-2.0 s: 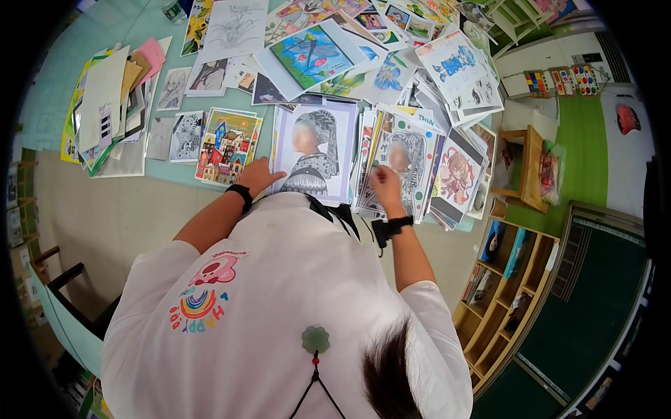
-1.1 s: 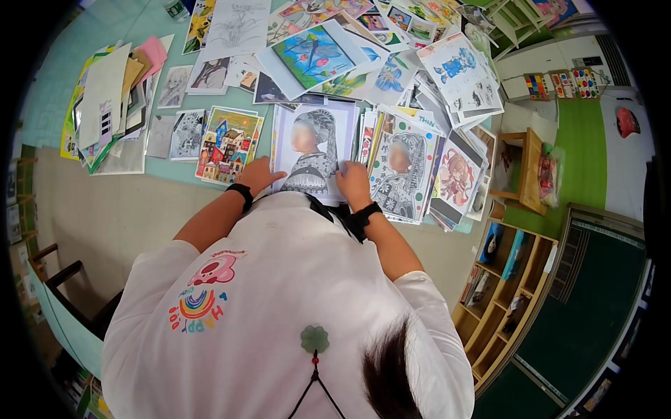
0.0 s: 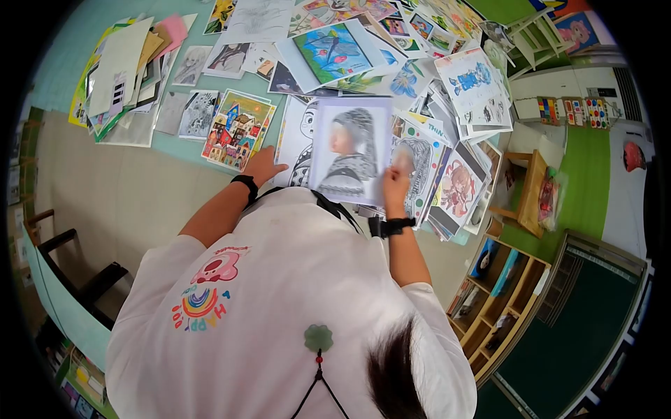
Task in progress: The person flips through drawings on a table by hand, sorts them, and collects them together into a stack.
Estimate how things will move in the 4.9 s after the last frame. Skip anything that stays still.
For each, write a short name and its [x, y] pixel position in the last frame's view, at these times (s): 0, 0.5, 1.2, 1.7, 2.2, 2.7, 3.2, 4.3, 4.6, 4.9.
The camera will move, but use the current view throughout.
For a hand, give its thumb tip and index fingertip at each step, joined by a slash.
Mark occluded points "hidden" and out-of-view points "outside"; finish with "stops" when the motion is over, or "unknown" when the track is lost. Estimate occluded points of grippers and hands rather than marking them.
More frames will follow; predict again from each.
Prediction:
lavender-bordered headscarf portrait: [351, 151] [400, 169] [411, 171] [411, 171] [411, 171] [411, 171] hidden hidden hidden hidden
black-and-white cartoon girl drawing: [300, 141] [300, 141] [320, 148] [340, 154] [338, 151] [344, 154] [406, 165] [420, 166] hidden hidden
dark ornate headdress portrait: hidden hidden hidden hidden hidden hidden [341, 156] [370, 179] [403, 173] [408, 173]
left hand: [286, 167]/[271, 157] [282, 171]/[270, 160] [296, 191]/[298, 185] [305, 192]/[305, 189] [302, 185]/[300, 183] [317, 184]/[315, 181] [306, 202]/[317, 177] [287, 178]/[280, 161] [285, 173]/[277, 148] [280, 175]/[276, 145]
right hand: [387, 170]/[389, 170] [428, 190]/[432, 190] [351, 181]/[359, 175] [367, 195]/[372, 193] [360, 195]/[370, 189] [373, 196]/[377, 196] [427, 213]/[425, 215] [413, 208]/[412, 199] [426, 215]/[426, 208] [411, 201]/[416, 195]

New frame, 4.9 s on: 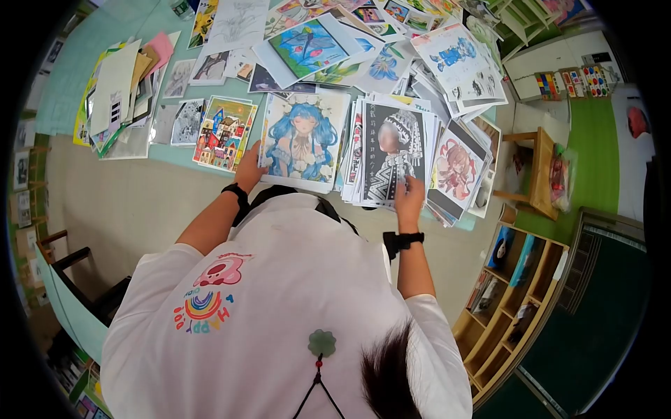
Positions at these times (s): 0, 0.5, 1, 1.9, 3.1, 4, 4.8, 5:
blue-haired anime girl drawing: [302, 139] [300, 140] [298, 143] [394, 155] hidden hidden hidden hidden
blonde girl in blue dress drawing: hidden hidden hidden [283, 143] [390, 148] [376, 136] stops
four-panel sunflower print: hidden hidden hidden hidden [291, 146] [305, 145] [308, 94] [308, 70]
left hand: [266, 171]/[260, 142] [262, 179]/[259, 148] [262, 173]/[261, 171] [271, 163]/[272, 155] [261, 171]/[261, 166] [262, 169]/[261, 167] [259, 171]/[255, 170] [259, 175]/[254, 172]
right hand: [402, 183]/[407, 176] [325, 177]/[334, 174] [330, 179]/[339, 176] [327, 181]/[334, 180] [424, 188]/[426, 191] [349, 174]/[354, 173] [358, 140]/[356, 140] [344, 127]/[344, 124]

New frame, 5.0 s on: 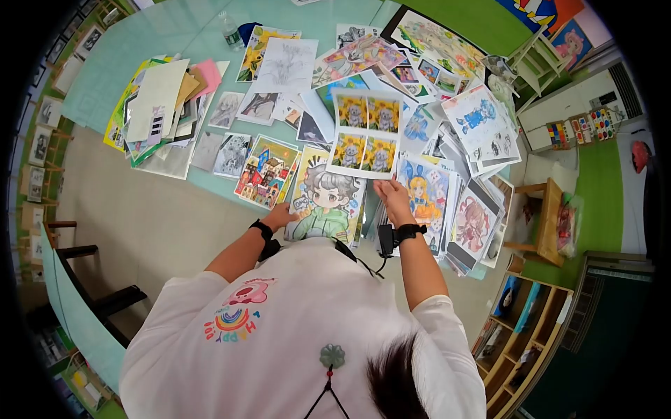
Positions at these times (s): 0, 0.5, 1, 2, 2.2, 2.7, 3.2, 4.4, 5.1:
four-panel sunflower print: [366, 134] [343, 131] [343, 131] [343, 131] [343, 131] [343, 131] [343, 131] [343, 131] [336, 103]
boy in green hoodie drawing: [326, 197] [334, 201] [342, 189] [416, 209] [416, 209] hidden hidden hidden hidden
girl with blue floral fan drawing: hidden hidden [307, 228] [307, 228] [334, 197] [403, 204] [414, 206] stops
right hand: [383, 184]/[382, 180] [351, 234]/[356, 237] [373, 210]/[371, 209] [370, 232]/[376, 227] [360, 232]/[365, 229] [439, 234]/[438, 235] [374, 237]/[378, 236] [339, 198]/[339, 181] [341, 154]/[350, 146]

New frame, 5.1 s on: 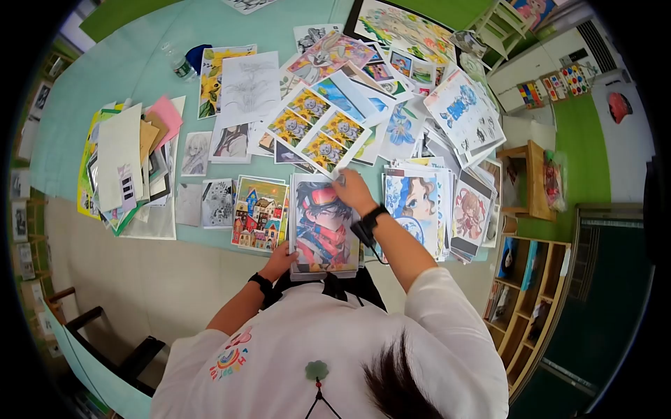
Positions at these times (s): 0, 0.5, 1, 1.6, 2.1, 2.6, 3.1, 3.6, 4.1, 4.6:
anime character with red goggles drawing: [324, 224] [331, 212] [333, 214] [339, 218] [340, 218] [338, 221] [390, 217] [417, 218] [420, 219] hidden
woman in green with birds drawing: hidden hidden hidden hidden hidden hidden [339, 228] [339, 228] [346, 222] [414, 211]
left hand: [298, 254]/[298, 248] [306, 244]/[305, 239] [312, 255]/[308, 242] [314, 250]/[312, 241] [315, 249]/[308, 234] [314, 246]/[309, 249] [310, 244]/[305, 251] [312, 245]/[309, 247] [314, 249]/[313, 244] [322, 264]/[323, 243]
right hand: [335, 184]/[341, 171] [363, 252]/[367, 243] [367, 253]/[371, 249] [373, 253]/[372, 244] [371, 248]/[372, 243] [371, 247]/[373, 241] [423, 234]/[423, 236] [433, 230]/[437, 227] [381, 246]/[383, 244] [441, 234]/[441, 233]

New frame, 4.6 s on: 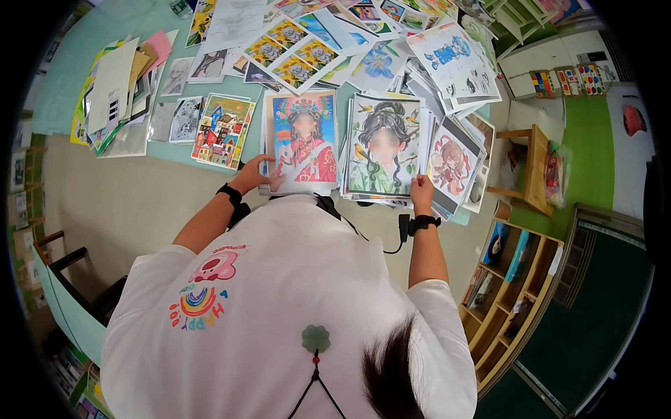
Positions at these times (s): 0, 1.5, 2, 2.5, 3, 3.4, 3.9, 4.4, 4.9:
red-costumed opera performer drawing: [303, 141] [385, 148] [387, 147] [387, 147] hidden hidden hidden hidden hidden
dark blue fantasy illustration: hidden [296, 140] [297, 134] [304, 132] [388, 146] stops
brown Maillard chibi girl drawing: hidden hidden hidden [296, 139] [296, 139] [296, 139] [296, 138] [298, 136] [372, 132]
left hand: [271, 182]/[275, 160] [262, 185]/[271, 161] [267, 179]/[268, 155] [264, 175]/[262, 151] [263, 178]/[258, 147] [267, 178]/[261, 149] [267, 179]/[259, 151] [268, 172]/[262, 150] [266, 178]/[267, 152]
right hand: [413, 178]/[414, 177] [417, 184]/[422, 183] [330, 173]/[337, 165] [339, 160]/[341, 159] [413, 187]/[416, 187] [345, 176]/[350, 176] [324, 172]/[330, 169] [328, 164]/[334, 159] [410, 162]/[410, 166]

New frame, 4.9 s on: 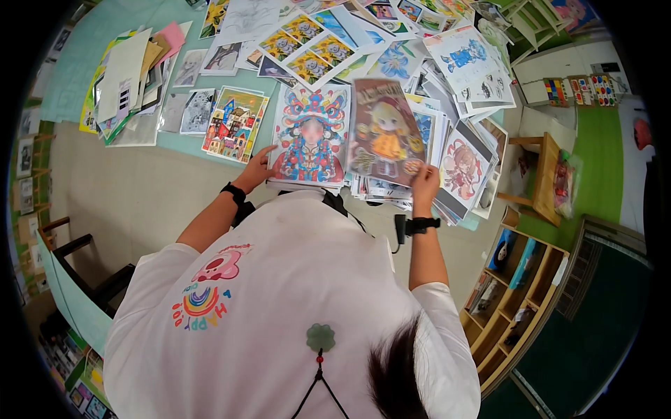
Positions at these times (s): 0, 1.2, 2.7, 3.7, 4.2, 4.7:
brown Maillard chibi girl drawing: [386, 132] [406, 149] hidden hidden hidden hidden
multicolored opera headdress drawing: [310, 135] [302, 136] [383, 163] stops
lotus pond painting: hidden hidden [303, 131] [361, 134] [343, 81] [351, 34]
left hand: [277, 174]/[279, 147] [273, 163]/[277, 162] [274, 161]/[274, 162] [267, 182]/[268, 158] [265, 182]/[270, 168] [271, 189]/[276, 171]
right hand: [423, 165]/[422, 168] [334, 170]/[345, 165] [340, 170]/[343, 176] [412, 118]/[408, 112] [417, 66]/[410, 60] [342, 87]/[356, 75]

